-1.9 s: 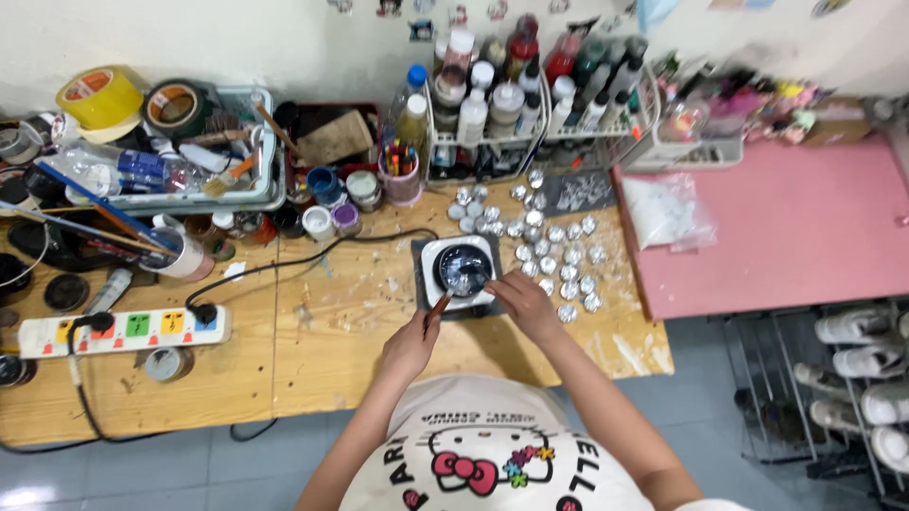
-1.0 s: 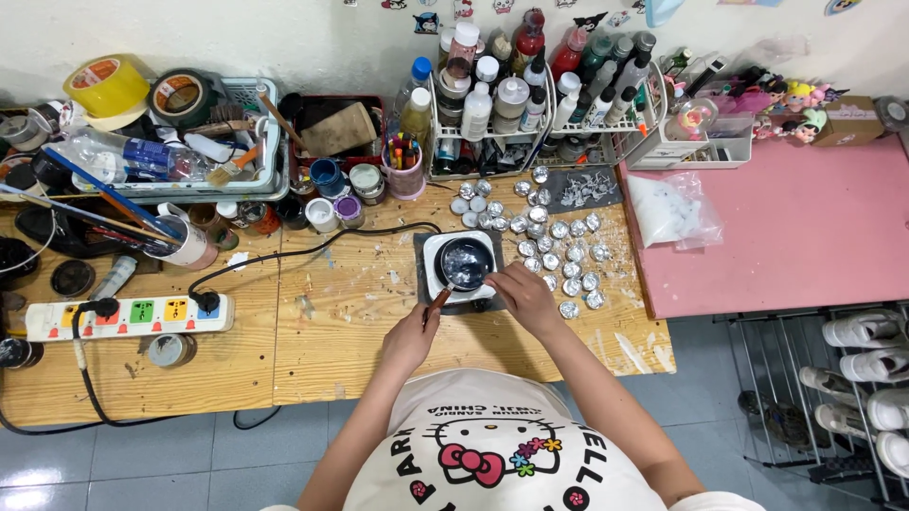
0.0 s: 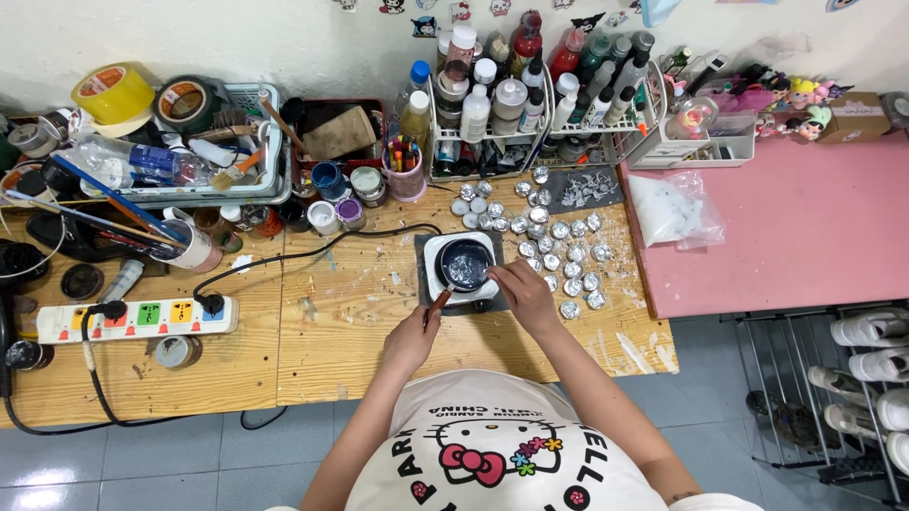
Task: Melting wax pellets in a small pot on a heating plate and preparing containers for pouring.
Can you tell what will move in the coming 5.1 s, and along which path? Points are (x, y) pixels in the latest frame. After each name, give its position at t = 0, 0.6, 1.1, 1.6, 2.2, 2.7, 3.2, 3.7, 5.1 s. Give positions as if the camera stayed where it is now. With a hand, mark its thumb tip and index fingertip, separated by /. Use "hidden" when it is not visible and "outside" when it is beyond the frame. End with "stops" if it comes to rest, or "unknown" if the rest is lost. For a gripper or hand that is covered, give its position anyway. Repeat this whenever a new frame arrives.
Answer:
right hand: (491, 278)/(491, 269) (501, 268)/(498, 263) (491, 276)/(491, 271) (495, 268)/(496, 262) (504, 262)/(497, 265) (496, 269)/(495, 263) (489, 278)/(490, 269) (508, 265)/(503, 265) (487, 272)/(488, 266)

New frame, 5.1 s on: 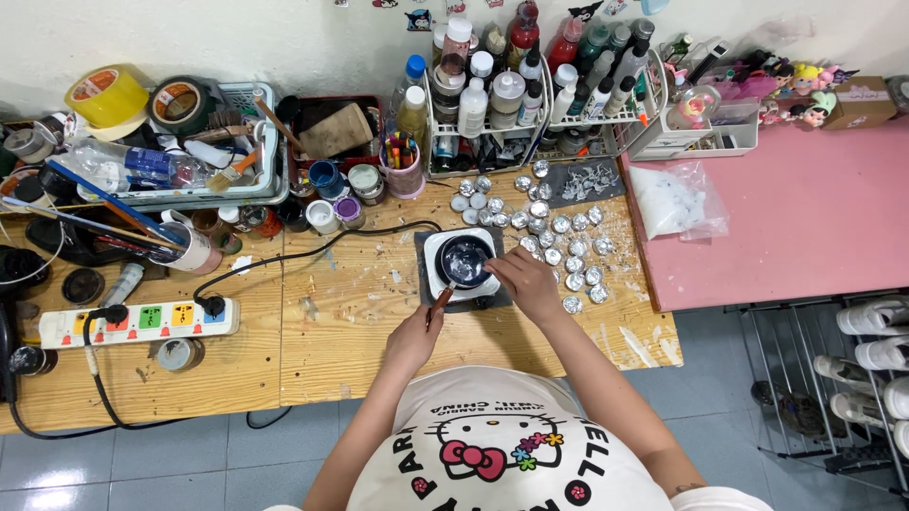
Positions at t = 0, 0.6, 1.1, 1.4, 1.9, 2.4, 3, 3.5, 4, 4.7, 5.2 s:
right hand: (489, 268)/(490, 263) (505, 260)/(504, 257) (486, 268)/(487, 261) (480, 278)/(483, 271) (491, 272)/(491, 265) (509, 259)/(504, 258) (486, 271)/(489, 266) (506, 259)/(504, 256) (490, 269)/(491, 265) (497, 264)/(496, 259) (511, 257)/(504, 256)

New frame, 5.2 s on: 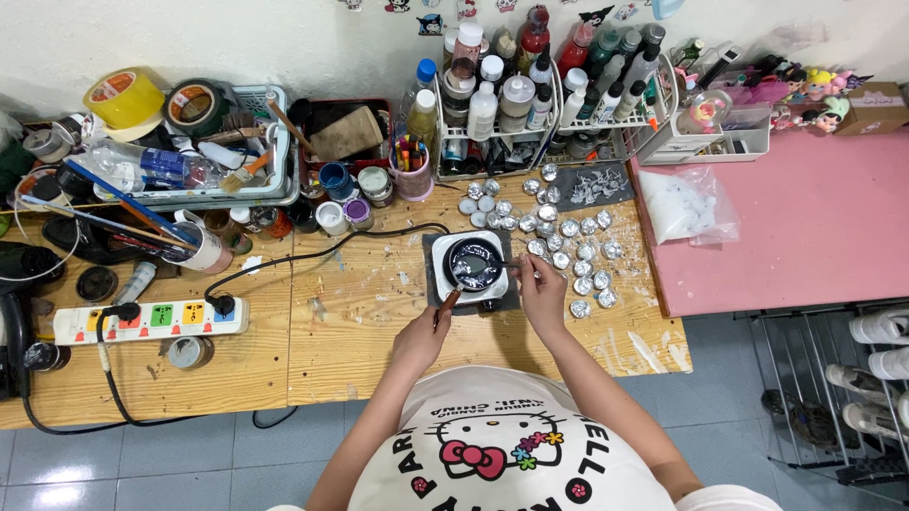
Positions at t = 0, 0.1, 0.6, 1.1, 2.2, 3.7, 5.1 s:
right hand: (522, 260)/(514, 259) (521, 260)/(515, 258) (494, 274)/(496, 267) (500, 273)/(504, 271) (494, 270)/(496, 262) stops

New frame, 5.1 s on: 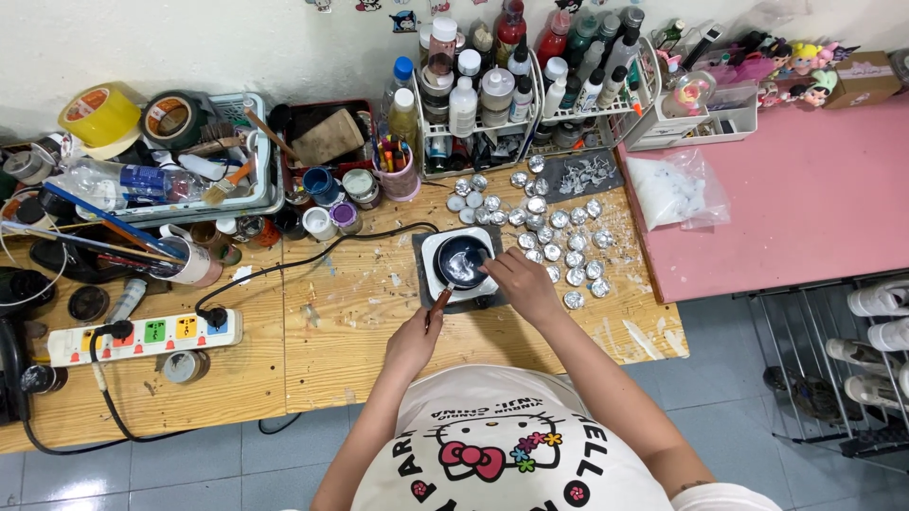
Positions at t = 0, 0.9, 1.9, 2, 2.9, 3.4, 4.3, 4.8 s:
dark metal stirring spoon: (476, 265) (471, 275) (471, 269) (472, 266) (479, 259) (491, 260) (488, 263) (489, 250)
right hand: (487, 273)/(486, 265) (479, 280)/(482, 274) (479, 277)/(477, 269) (479, 274)/(479, 266) (488, 264)/(489, 257) (513, 252)/(508, 254) (510, 254)/(506, 259) (503, 253)/(503, 250)

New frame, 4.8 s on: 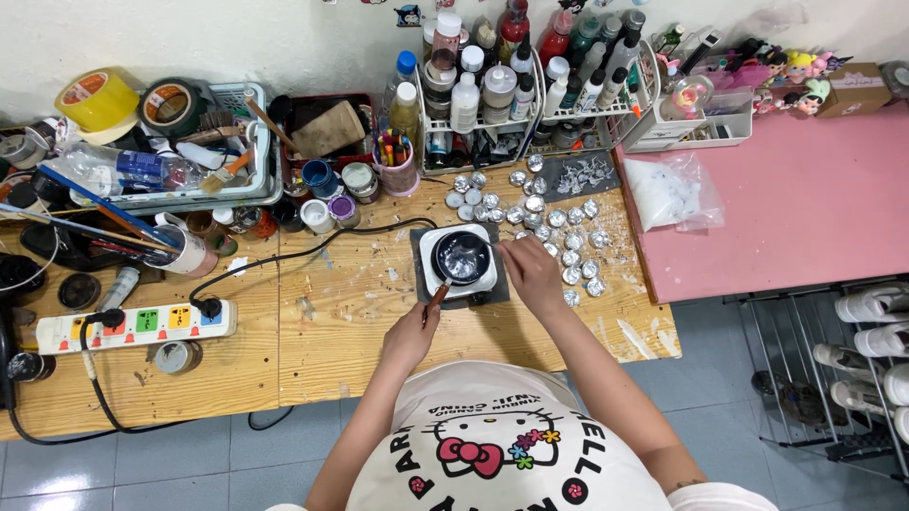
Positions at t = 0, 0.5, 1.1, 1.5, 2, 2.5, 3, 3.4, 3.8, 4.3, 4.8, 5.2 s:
dark metal stirring spoon: (487, 246) (484, 261) (491, 242) (481, 260) (490, 254) (476, 257) (485, 261) (489, 264) stops
right hand: (502, 248)/(502, 244) (506, 252)/(502, 251) (521, 238)/(517, 237) (490, 267)/(492, 261) (512, 247)/(505, 250) (486, 263)/(488, 258) (497, 260)/(497, 257) (505, 269)/(510, 257) (485, 303)/(486, 310) (472, 303)/(482, 307) stops

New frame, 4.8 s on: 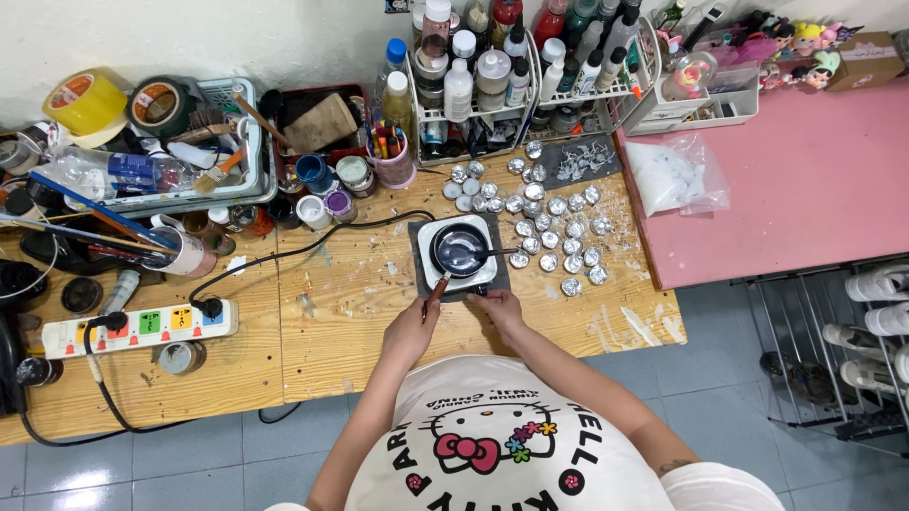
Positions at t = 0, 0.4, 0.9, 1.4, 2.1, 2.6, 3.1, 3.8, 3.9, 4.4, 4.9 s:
aluminium tealight cup: (571, 287) (571, 287) (571, 287) (571, 287) (594, 261) (602, 253) (621, 250) stops
aluminium tealight cup: (530, 246) (530, 246) (530, 246) (530, 246) (530, 246) (530, 246) (530, 246) (549, 239) (554, 238) stops
aluminium tealight cup: (524, 227) (524, 227) (524, 227) (524, 227) (524, 227) (524, 227) (524, 227) (547, 220) (552, 218) stops
right hand: (471, 295)/(485, 296) (471, 297)/(484, 299) (470, 305)/(485, 299) (529, 306)/(543, 305) (582, 270)/(599, 253) (594, 253)/(602, 242) (544, 223)/(541, 215) (553, 236)/(556, 226) (559, 234)/(561, 224) (546, 279)/(551, 256) (561, 265)/(567, 244)

